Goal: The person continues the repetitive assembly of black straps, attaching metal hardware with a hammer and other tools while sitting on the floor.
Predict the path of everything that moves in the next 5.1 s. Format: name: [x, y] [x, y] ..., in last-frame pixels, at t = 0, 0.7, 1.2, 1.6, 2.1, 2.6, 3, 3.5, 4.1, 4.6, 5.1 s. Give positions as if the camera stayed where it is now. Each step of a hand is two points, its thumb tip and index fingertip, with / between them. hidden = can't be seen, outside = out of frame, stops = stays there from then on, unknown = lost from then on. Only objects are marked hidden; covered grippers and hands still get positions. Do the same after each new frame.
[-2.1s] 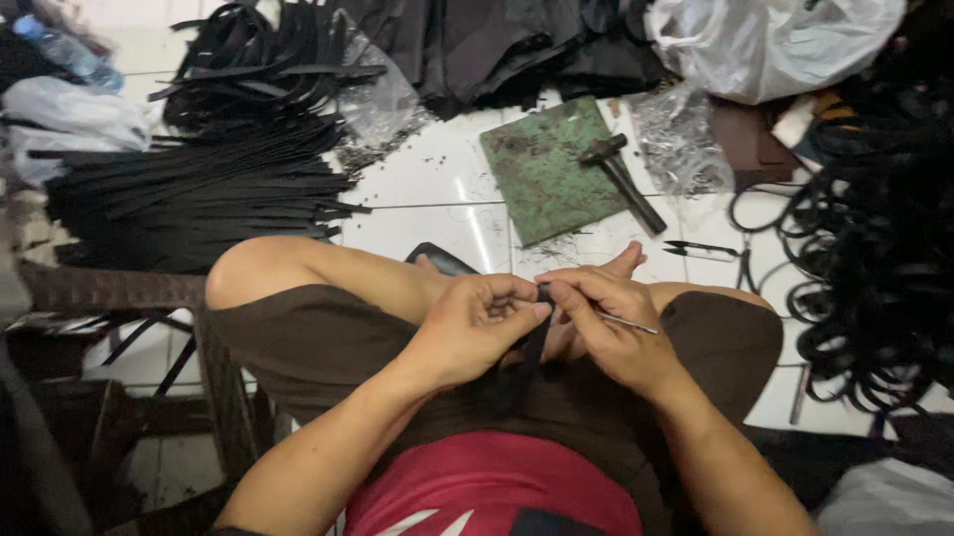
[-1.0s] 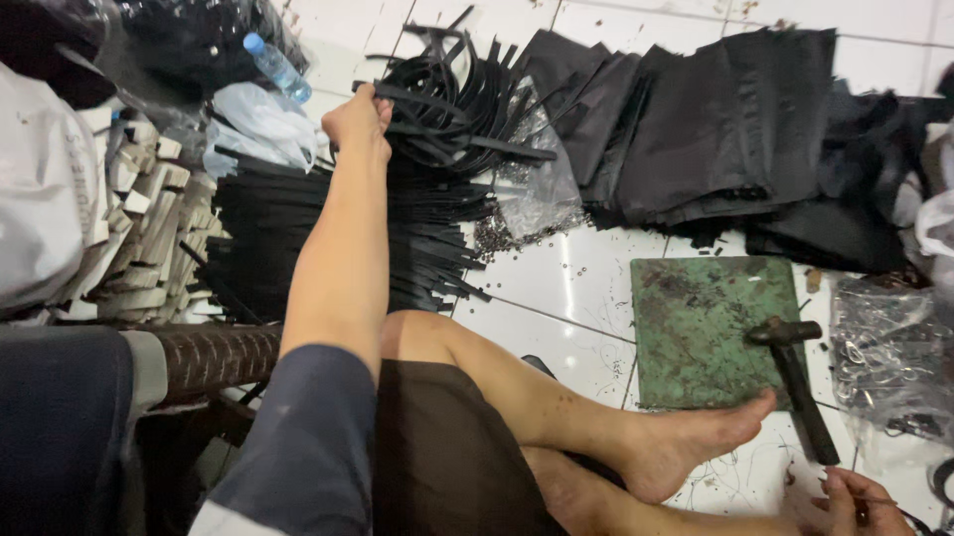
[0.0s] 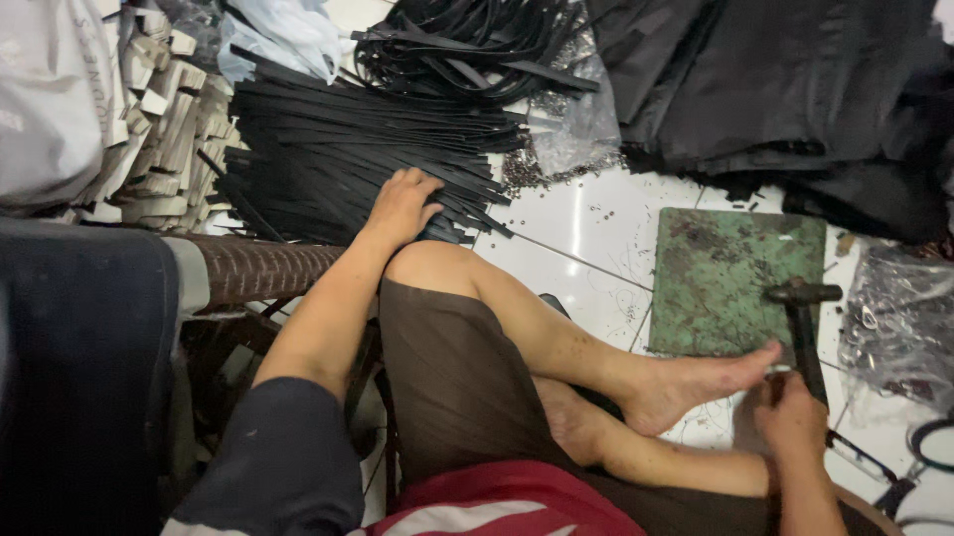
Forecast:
black strap: hidden [512, 225] [686, 354] [720, 380] [790, 432] [761, 436] [750, 419] [735, 425] [726, 442] [743, 439] [745, 441]
thin metal punch rod: [778, 369] [756, 377] [775, 389] stops
black thread snips: [862, 459] [862, 459] [862, 459] [862, 459] [862, 459] [847, 447] [807, 416] [934, 504] [818, 503] [844, 485] [831, 470]
left hand: [439, 210]/[442, 188] [517, 198]/[521, 193] [686, 362]/[702, 357] [720, 387]/[730, 387] [767, 439]/[784, 434] [774, 443]/[772, 439] [761, 426]/[769, 426] [748, 444]/[763, 447] [737, 451]/[744, 463] [757, 465]/[763, 464] [800, 483]/[813, 451]
right hand: [763, 387]/[777, 385] [741, 380]/[753, 386] [801, 412]/[814, 411] [884, 484]/[891, 483] [920, 518]/[923, 518] [855, 479]/[878, 457] [821, 440]/[824, 425] [894, 520]/[872, 480] [801, 520]/[796, 468] [833, 500]/[819, 466] [761, 455]/[764, 450]

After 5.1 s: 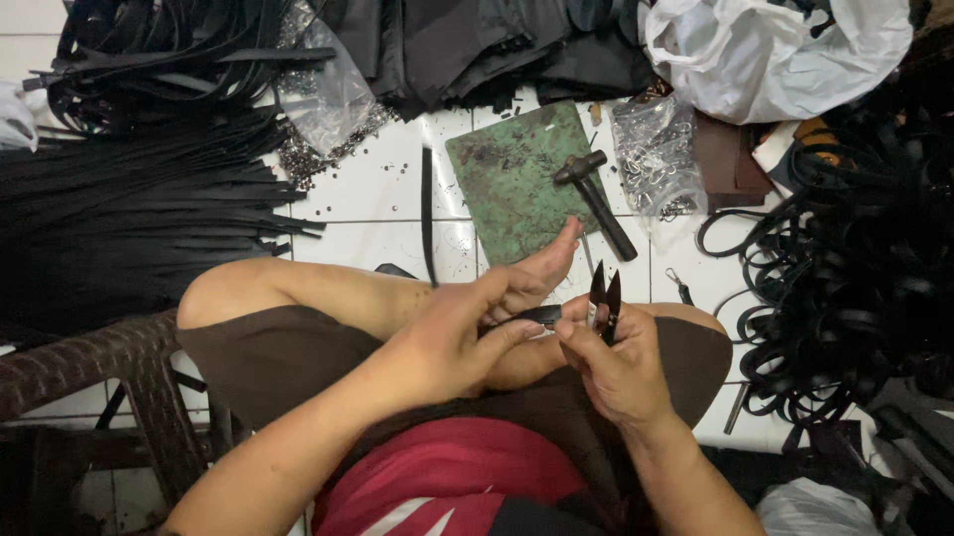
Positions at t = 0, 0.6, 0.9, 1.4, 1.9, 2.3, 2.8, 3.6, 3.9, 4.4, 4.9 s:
black strap: [525, 317] [508, 318] [509, 317] [509, 290] [491, 270] [495, 286] [496, 322] [516, 335] [527, 330] [537, 329] [515, 337]
black thread snips: [604, 305] [585, 326] [593, 320] [661, 284] stops
silver swivel snap hook: hidden hidden hidden hidden hidden hidden [539, 312] [542, 325] [515, 329] [529, 327] [524, 329]
left hand: [546, 331]/[551, 300] [532, 329]/[534, 311] [529, 328]/[529, 307] [508, 300]/[529, 288] [489, 274]/[504, 281] [502, 298]/[511, 286] [487, 323]/[508, 318] [505, 339]/[515, 339] [508, 335]/[517, 324] [516, 330]/[510, 321] [508, 330]/[501, 310]
right hand: [556, 320]/[559, 316] [575, 342]/[573, 298] [588, 324]/[580, 295] [667, 265]/[667, 266] [667, 215]/[665, 210] [662, 241]/[665, 221] [545, 310]/[544, 284] [543, 309]/[545, 300] [529, 322]/[521, 309] [563, 319]/[529, 312] [519, 337]/[517, 329]

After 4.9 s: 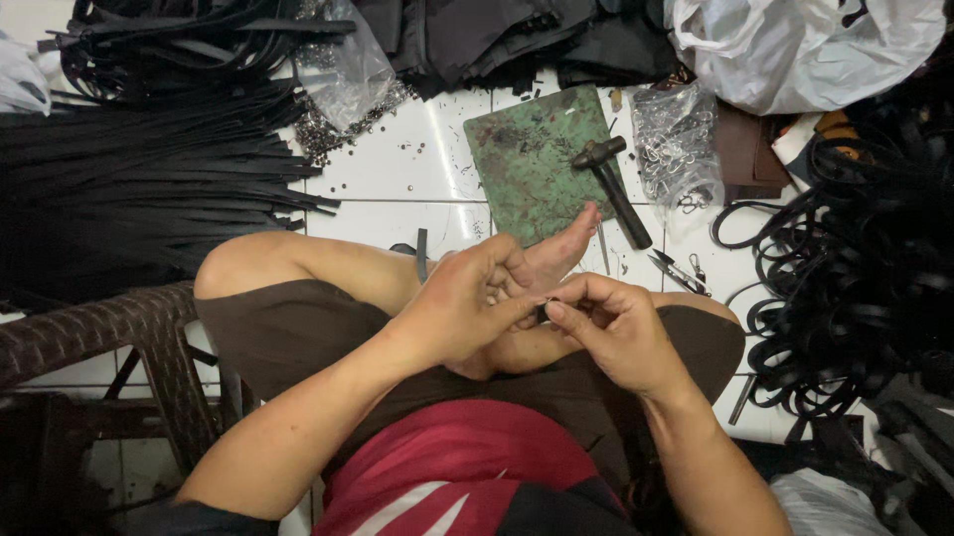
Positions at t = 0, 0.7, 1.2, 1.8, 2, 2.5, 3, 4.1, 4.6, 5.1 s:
black strap: [541, 311] [537, 302] [532, 301] [523, 300] [523, 295] [414, 191] [444, 187] [532, 248] [594, 243] [508, 235]
silver swivel snap hook: [550, 304] [559, 293] [571, 296] [582, 300] [579, 295] [564, 191] [504, 153] [723, 205] [859, 233] [657, 195]
left hand: [536, 303]/[529, 284] [536, 313]/[544, 310] [538, 313]/[545, 313] [539, 309]/[543, 302] [533, 304]/[541, 302] [288, 191]/[281, 198] [411, 156]/[408, 145] [398, 294]/[402, 247] [567, 255]/[567, 211] [453, 254]/[450, 262]
right hand: [545, 312]/[543, 304] [556, 312]/[550, 299] [557, 309]/[555, 304] [558, 305]/[557, 297] [551, 302]/[550, 293] [538, 195]/[541, 199] [501, 187]/[510, 192] [653, 243]/[654, 232] [670, 227]/[664, 211] [604, 186]/[603, 181]

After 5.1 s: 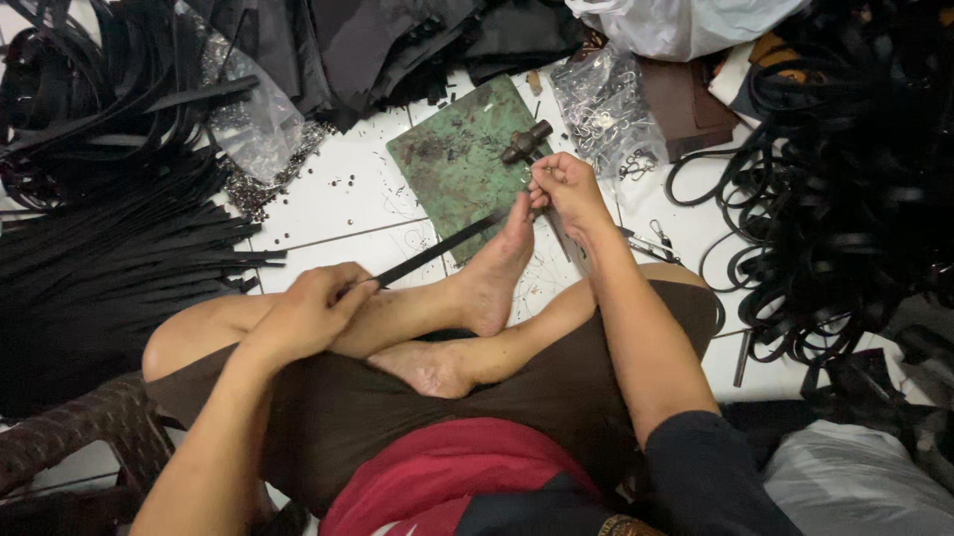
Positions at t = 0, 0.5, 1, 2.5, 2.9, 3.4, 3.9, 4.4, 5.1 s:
black strap: [440, 249] [389, 268] [442, 290] [436, 307] [444, 305] [457, 294] [423, 292] [436, 308] [423, 303]
black thread snips: [648, 247] [624, 233] [631, 218] [473, 355] [462, 353] [492, 297] [502, 326] [474, 343] [468, 346]
silver swivel snap hook: [531, 186] [491, 190] stops
left hand: [373, 284]/[376, 292] [384, 289]/[401, 259] [415, 314]/[435, 294] [410, 340]/[413, 328] [413, 360]/[420, 340] [427, 350]/[430, 324] [411, 320]/[422, 329] [425, 335]/[432, 328] [429, 347]/[443, 350]
right hand: [535, 173]/[534, 168] [629, 247]/[634, 230] [619, 226]/[611, 236] [472, 374]/[465, 326] [468, 374]/[458, 332] [464, 300]/[475, 319] [497, 341]/[498, 296] [482, 362]/[475, 316] [476, 362]/[471, 317]

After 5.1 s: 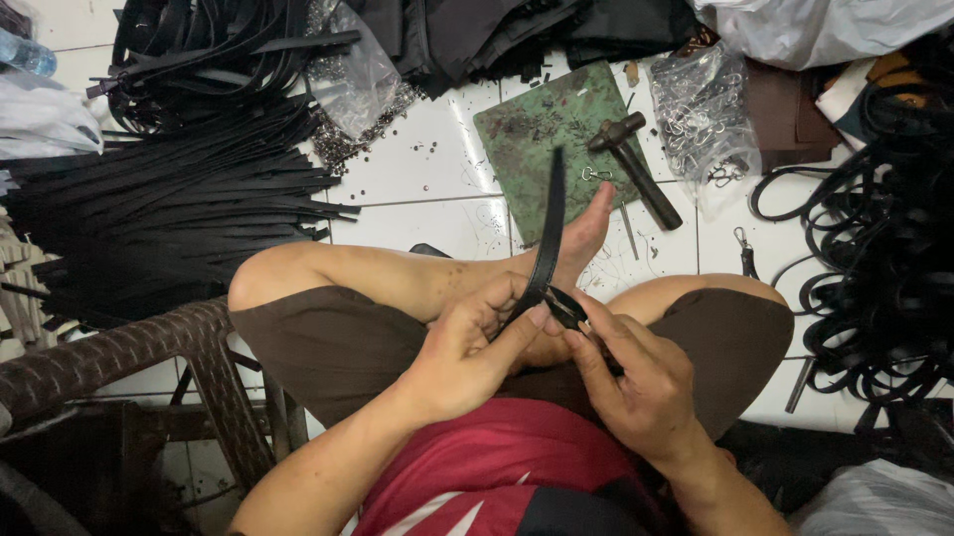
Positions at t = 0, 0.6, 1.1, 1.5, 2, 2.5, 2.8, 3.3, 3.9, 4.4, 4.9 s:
black strap: [543, 271] [544, 270] [556, 273] [560, 271] [552, 272] [531, 267] [551, 290] [428, 275] [364, 256] [486, 249] [475, 238]
black thread snips: [578, 320] [613, 318] [585, 325] [586, 325] [586, 323] [746, 221] [757, 237] stops
left hand: [545, 314]/[555, 320] [537, 316]/[539, 305] [546, 314]/[556, 310] [549, 320]/[560, 310] [550, 318]/[556, 312] [515, 292]/[518, 288] [512, 310]/[523, 308] [271, 287]/[259, 304] [492, 273]/[499, 263] [488, 248]/[496, 265] [473, 245]/[487, 239]
right hand: [576, 338]/[578, 293] [601, 338]/[604, 292] [581, 344]/[583, 301] [584, 343]/[587, 303] [584, 333]/[582, 302] [738, 228]/[751, 214] [607, 250]/[598, 215] [585, 269]/[584, 276] [525, 269]/[525, 263] [590, 183]/[601, 165] [592, 176]/[588, 168]

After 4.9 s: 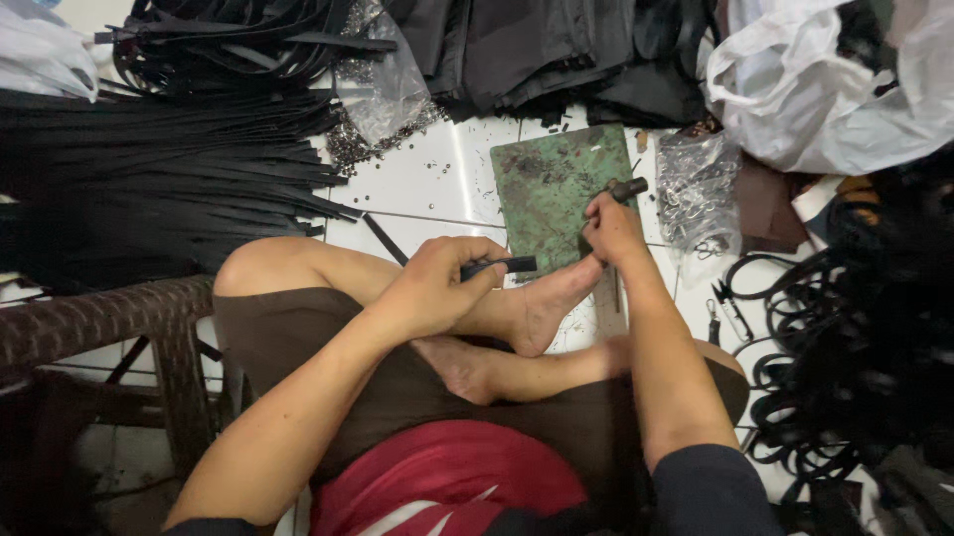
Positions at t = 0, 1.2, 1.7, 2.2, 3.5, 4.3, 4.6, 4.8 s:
black strap: [499, 266] [524, 326] [550, 340] [534, 347] [521, 269] [429, 206] [486, 209] [501, 218]
silver swivel snap hook: [592, 222] [560, 334] [546, 334] [583, 353] [587, 278] [535, 215] stops
left hand: [497, 274]/[510, 269] [512, 320]/[526, 327] [531, 337]/[541, 332] [535, 338]/[541, 336] [483, 268]/[485, 273] [338, 184]/[353, 181] [474, 208]/[474, 201] [500, 223]/[499, 226]
right hand: [595, 223]/[592, 215] [568, 318]/[557, 309] [557, 330]/[548, 318] [550, 342]/[545, 337] [563, 279]/[561, 274] [522, 219]/[533, 221] stops

